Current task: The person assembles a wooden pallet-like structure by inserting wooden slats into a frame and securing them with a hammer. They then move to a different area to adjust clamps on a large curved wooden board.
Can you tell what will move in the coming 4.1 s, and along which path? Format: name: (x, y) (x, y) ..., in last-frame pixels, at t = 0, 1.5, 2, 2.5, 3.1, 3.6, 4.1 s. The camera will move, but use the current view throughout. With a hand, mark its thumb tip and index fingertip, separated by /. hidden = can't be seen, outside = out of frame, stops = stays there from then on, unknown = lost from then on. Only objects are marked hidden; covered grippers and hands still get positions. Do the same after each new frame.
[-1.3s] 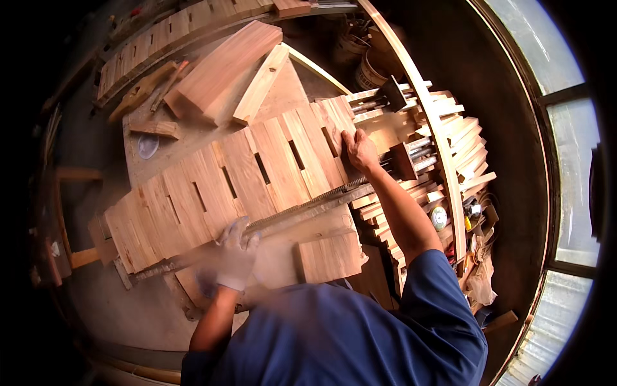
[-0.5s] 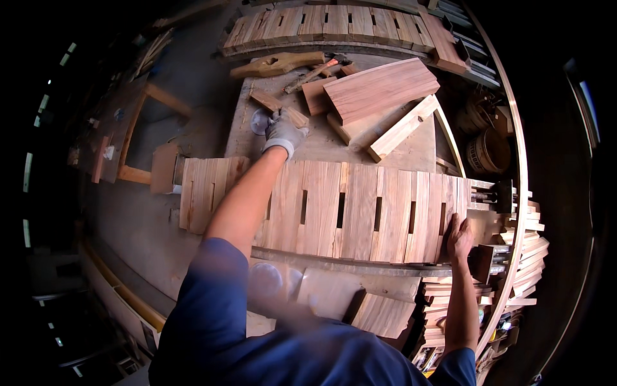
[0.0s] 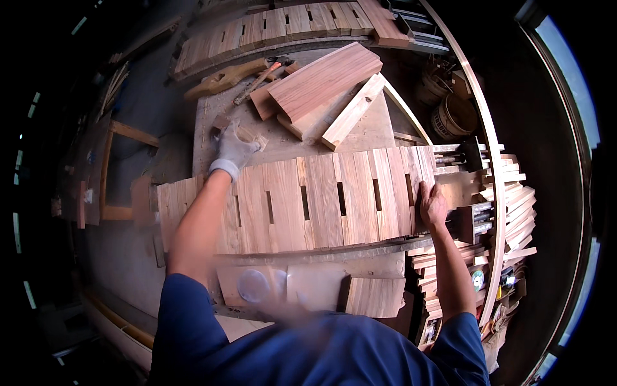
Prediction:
short wooden slat: (241, 133) (441, 172) (439, 173) (439, 169) (445, 186) stops
long pale wooden beam: (354, 110) (354, 110) (354, 110) (354, 110) (354, 110) (358, 106) (436, 149)
left hand: (259, 143)/(240, 122) (349, 294)/(354, 269) (352, 292)/(357, 269) (351, 293)/(354, 270) (335, 159)/(319, 136) (338, 137)/(329, 123) (393, 207)/(391, 179)
right hand: (423, 184)/(431, 192) (436, 184)/(442, 188) (438, 184)/(437, 187) (439, 182)/(441, 181) (351, 231)/(355, 218) (365, 259)/(367, 251) (415, 238)/(425, 221)

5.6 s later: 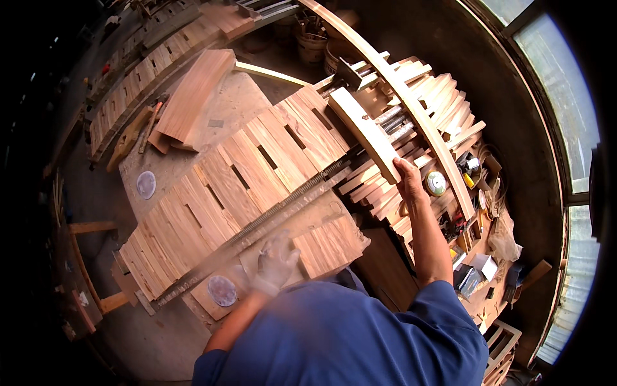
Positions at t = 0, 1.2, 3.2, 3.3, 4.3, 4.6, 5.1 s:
long pale wooden beam: (365, 133) (358, 135) (343, 115) stops
square laminated wood block: (328, 246) (328, 246) (328, 246) (328, 246) (340, 163) (355, 60) (336, 65)
left hand: (297, 252)/(287, 232) (300, 257)/(292, 240) (289, 267)/(280, 255) (288, 269)/(279, 258) (317, 252)/(321, 245) (302, 260)/(302, 253) (297, 263)/(296, 257)
right hand: (397, 160)/(390, 157) (388, 156)/(386, 159) (363, 172)/(369, 178) (359, 185)/(367, 190) (362, 166)/(370, 154) (363, 64)/(379, 59) (339, 65)/(357, 66)

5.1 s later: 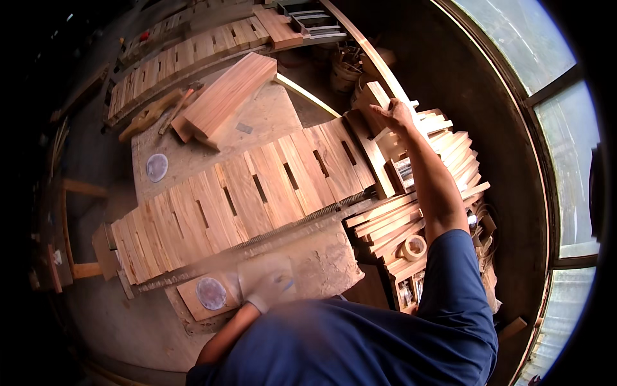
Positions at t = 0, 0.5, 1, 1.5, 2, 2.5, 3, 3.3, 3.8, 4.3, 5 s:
dark metal clamp crank: hidden hidden hidden hidden hidden hidden hidden (179, 319) (140, 275) stops
left hand: (290, 282)/(290, 276) (293, 287)/(291, 280) (290, 301)/(288, 294) (288, 330)/(285, 325) (273, 339)/(269, 332) (205, 351)/(203, 344) (167, 340)/(168, 336) (155, 319)/(157, 314) (141, 279)/(137, 267) (144, 285)/(143, 272) (144, 284)/(141, 270)
right hand: (377, 106)/(392, 111) (326, 260)/(338, 263) (351, 308)/(357, 309) (315, 304)/(318, 301) (294, 319)/(295, 312) (227, 322)/(223, 303) (225, 322)/(226, 301) (222, 323)/(226, 304) (201, 319)/(213, 309) (192, 318)/(210, 312) (193, 316)/(210, 314)

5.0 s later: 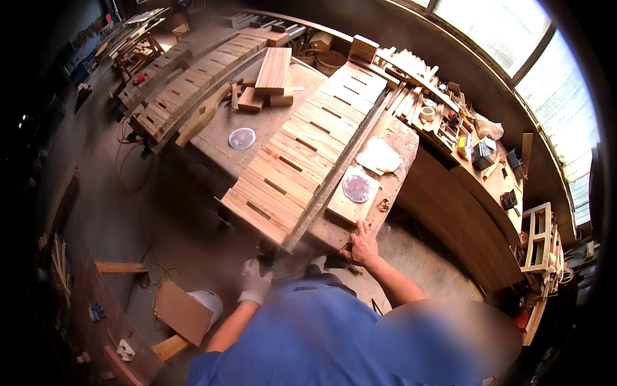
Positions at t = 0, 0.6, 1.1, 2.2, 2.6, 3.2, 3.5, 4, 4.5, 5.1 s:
left hand: (271, 272)/(260, 260) (271, 269)/(260, 260) (259, 261)/(265, 263) (271, 268)/(259, 257) (260, 263)/(267, 264) (261, 260)/(257, 259) (254, 259)/(263, 262) (271, 269)/(258, 259) (269, 271)/(265, 266) (274, 268)/(270, 265)

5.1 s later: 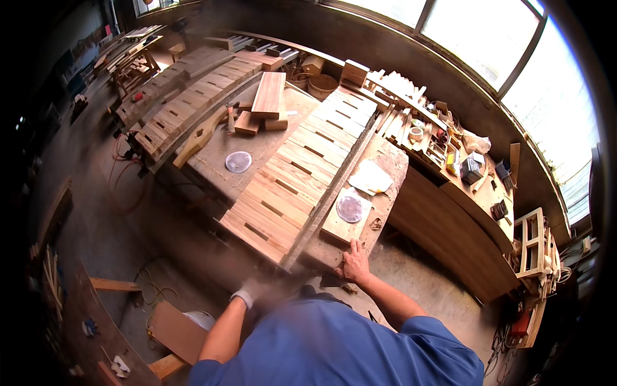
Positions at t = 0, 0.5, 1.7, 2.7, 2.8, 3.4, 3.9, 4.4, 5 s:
dark metal clamp crank: (258, 284) (261, 285) (265, 278) (271, 282) stops
dark metal clamp crank: hidden hidden (221, 249) (222, 253) (221, 252) (228, 261) (231, 256) (222, 257) (225, 261)
left hand: (271, 288)/(267, 285) (273, 284)/(269, 280) (268, 288)/(264, 284) (225, 260)/(214, 252) (226, 261)/(214, 252) (233, 269)/(236, 265) (237, 261)/(231, 253) (230, 262)/(221, 256) (231, 263)/(225, 261)
right hand: (337, 271)/(347, 257) (337, 271)/(347, 257) (340, 271)/(350, 258) (344, 269)/(352, 255) (343, 266)/(351, 253) (268, 252)/(282, 231) stops

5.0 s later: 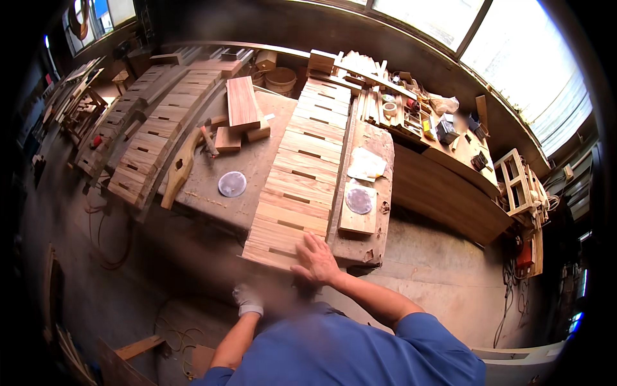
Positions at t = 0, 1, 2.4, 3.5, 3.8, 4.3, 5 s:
dark metal clamp crank: (247, 288) (259, 276) (256, 280) (256, 276) (254, 279) (252, 279) (257, 277)
left hand: (252, 288)/(246, 288) (265, 286)/(263, 286) (259, 290)/(255, 289) (263, 285)/(262, 282) (262, 286)/(252, 282) (258, 286)/(250, 282) (260, 289)/(259, 288)

